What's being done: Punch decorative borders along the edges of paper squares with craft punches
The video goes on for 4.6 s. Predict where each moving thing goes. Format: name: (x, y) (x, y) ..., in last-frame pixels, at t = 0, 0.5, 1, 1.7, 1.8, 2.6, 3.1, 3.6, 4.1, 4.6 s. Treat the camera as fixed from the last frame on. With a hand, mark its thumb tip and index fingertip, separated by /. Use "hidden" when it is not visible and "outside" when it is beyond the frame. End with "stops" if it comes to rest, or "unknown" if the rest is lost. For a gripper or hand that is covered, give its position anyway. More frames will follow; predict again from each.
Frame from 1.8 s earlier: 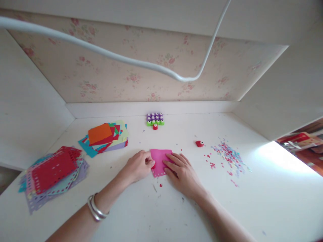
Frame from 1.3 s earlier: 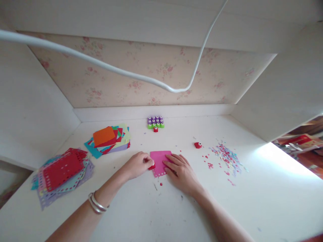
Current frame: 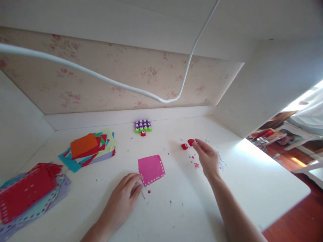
red craft punch: (143, 134) (143, 134) (143, 134) (143, 134) (144, 134) (126, 164) (128, 171) (129, 173) (133, 174) (134, 175)
left hand: (140, 184)/(143, 178) (143, 185)/(145, 180) (142, 184)/(145, 181) (139, 140)/(145, 134) (138, 138)/(146, 133) (125, 166)/(126, 162) (126, 173)/(128, 167) (127, 176)/(131, 170) (130, 179)/(133, 170) (132, 180)/(134, 172)
right hand: (193, 144)/(193, 140) (191, 144)/(189, 142) (196, 144)/(196, 154) (183, 152)/(181, 157) (181, 154)/(179, 157) (160, 177)/(157, 174) (156, 176)/(156, 176) (158, 169)/(159, 158) (161, 164)/(161, 164) (159, 162)/(161, 159)

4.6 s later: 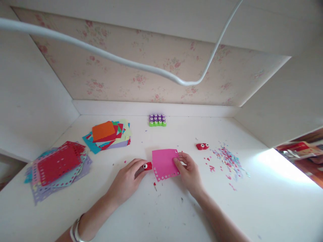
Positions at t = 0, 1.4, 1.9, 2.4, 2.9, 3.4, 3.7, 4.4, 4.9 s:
left hand: (146, 171)/(149, 164) (147, 172)/(150, 166) (147, 172)/(149, 165) (148, 171)/(150, 166) (148, 172)/(151, 165) (148, 171)/(151, 164) (147, 170)/(151, 164) (147, 169)/(150, 163) (152, 165)/(152, 166)
right hand: (175, 158)/(175, 155) (175, 158)/(176, 155) (175, 158)/(176, 154) (175, 157)/(176, 154) (174, 158)/(174, 155) (168, 168)/(166, 155) (164, 173)/(159, 165) stops

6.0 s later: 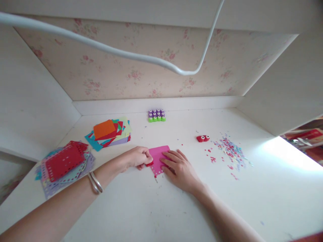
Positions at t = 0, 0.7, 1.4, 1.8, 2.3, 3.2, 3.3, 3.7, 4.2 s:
pink paper square: (160, 160) (160, 160) (160, 160) (160, 160) (162, 159) (161, 159) (161, 160) (160, 160) (168, 157)
red craft punch: (149, 163) (149, 164) (136, 161) (147, 163) (181, 147) (213, 138) stops
left hand: (153, 162)/(150, 161) (154, 164)/(150, 161) (140, 160)/(139, 159) (145, 165)/(150, 157) (161, 167)/(162, 159) (158, 166)/(162, 164) (156, 159)/(159, 158) (147, 125)/(152, 119) (146, 125)/(150, 124)
right hand: (165, 167)/(159, 161) (165, 167)/(159, 161) (165, 166)/(160, 161) (166, 168)/(161, 157) (188, 148)/(185, 145) (215, 138)/(216, 135) (217, 137)/(219, 134) (169, 156)/(172, 144) (179, 149)/(177, 150)

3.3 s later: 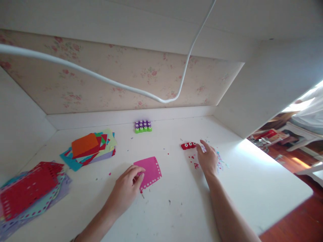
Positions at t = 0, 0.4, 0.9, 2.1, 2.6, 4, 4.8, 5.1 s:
pink paper square: (148, 172) (147, 173) (155, 168) (156, 166) (155, 168) (154, 169) (150, 169) (150, 170)
green craft punch: (137, 131) (137, 131) (135, 134) (137, 170) stops
left hand: (142, 172)/(145, 171) (133, 137)/(138, 130) (132, 136)/(136, 135) (136, 174)/(137, 167) stops
right hand: (198, 145)/(199, 141) (155, 168)/(158, 155) (164, 160)/(163, 160) (163, 160)/(163, 151) (162, 162)/(161, 152) (162, 163)/(161, 153) (155, 173)/(151, 168) (156, 175)/(151, 169)

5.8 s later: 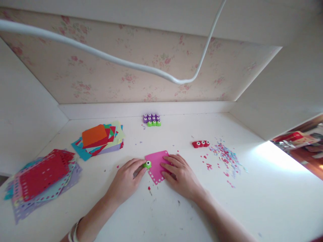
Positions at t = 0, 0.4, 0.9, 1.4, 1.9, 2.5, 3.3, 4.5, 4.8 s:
pink paper square: (157, 166) (157, 166) (157, 166) (157, 166) (157, 166) (159, 167) (165, 168) (162, 167) (162, 169)
green craft punch: (147, 165) (147, 166) (147, 166) (149, 165) (149, 166) (131, 164) (186, 148) (207, 138) (207, 138)
left hand: (145, 168)/(147, 163) (146, 169)/(148, 163) (146, 168)/(147, 161) (147, 160)/(148, 166) (147, 160)/(146, 166) (134, 166)/(135, 161) (166, 168)/(170, 157) (143, 128)/(153, 123) (145, 129)/(147, 129)
right hand: (164, 172)/(160, 166) (165, 172)/(160, 165) (165, 172)/(160, 166) (165, 172)/(160, 166) (165, 173)/(160, 166) (170, 171)/(162, 166) (190, 150)/(188, 145) (169, 168)/(171, 154) (173, 169)/(172, 162)

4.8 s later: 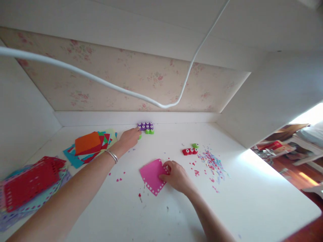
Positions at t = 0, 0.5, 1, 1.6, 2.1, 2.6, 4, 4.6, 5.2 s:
green craft punch: (139, 136) (128, 166) (133, 173) (133, 174) (133, 174) (135, 175) (136, 174) (135, 177) (126, 178)
left hand: (138, 137)/(140, 137) (129, 167)/(131, 163) (130, 178)/(132, 170) (131, 179)/(133, 171) (132, 179)/(133, 171) (134, 178)/(136, 170) (136, 169)/(138, 172) (137, 170)/(134, 176) (125, 182)/(128, 173)
right hand: (163, 176)/(163, 169) (166, 170)/(164, 168) (158, 169)/(156, 170) (158, 171)/(156, 171) (158, 171)/(157, 173) (159, 173)/(158, 161) (152, 182)/(149, 175) (153, 183)/(149, 176) (144, 184)/(138, 175)

